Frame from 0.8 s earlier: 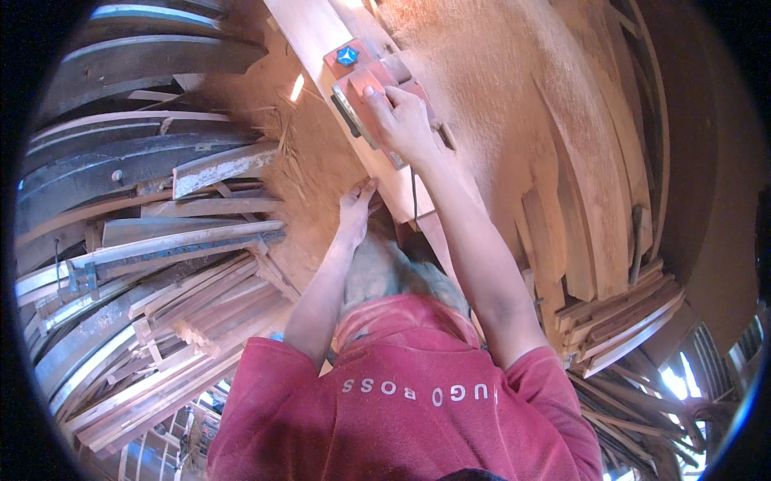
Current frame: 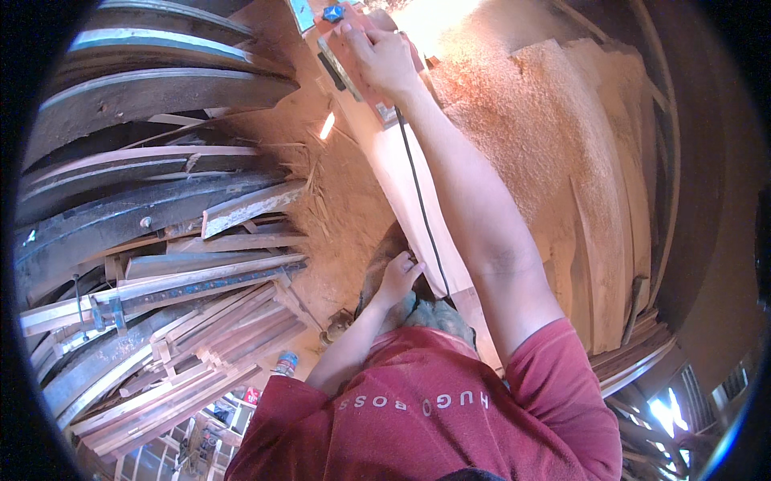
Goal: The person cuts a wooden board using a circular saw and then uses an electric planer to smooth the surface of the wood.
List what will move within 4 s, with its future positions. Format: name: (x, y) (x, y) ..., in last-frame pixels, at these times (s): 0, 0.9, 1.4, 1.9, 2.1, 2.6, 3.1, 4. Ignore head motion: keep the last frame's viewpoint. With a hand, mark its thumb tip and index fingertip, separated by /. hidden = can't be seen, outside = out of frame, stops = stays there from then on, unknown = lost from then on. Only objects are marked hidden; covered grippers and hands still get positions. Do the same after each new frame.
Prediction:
orange electric planer: (359, 60) (449, 294) (442, 285) (396, 192) (373, 151) (327, 67) (328, 53) (524, 402)
long pale wooden board: (373, 130) (373, 130) (373, 130) (373, 130) (373, 130) (373, 130) (373, 130) (423, 181)
left hand: (423, 265)/(420, 262) (364, 224)/(400, 226) (367, 221)/(403, 223) (372, 225)/(402, 219) (374, 225)/(408, 226) (378, 226)/(417, 240) (377, 219)/(400, 225) (439, 209)/(411, 190)
right hand: (346, 31)/(360, 53) (464, 325)/(458, 324) (453, 321)/(450, 314) (405, 221)/(409, 217) (381, 167)/(388, 174) (324, 52)/(340, 73) outside/(316, 13) (538, 430)/(524, 416)

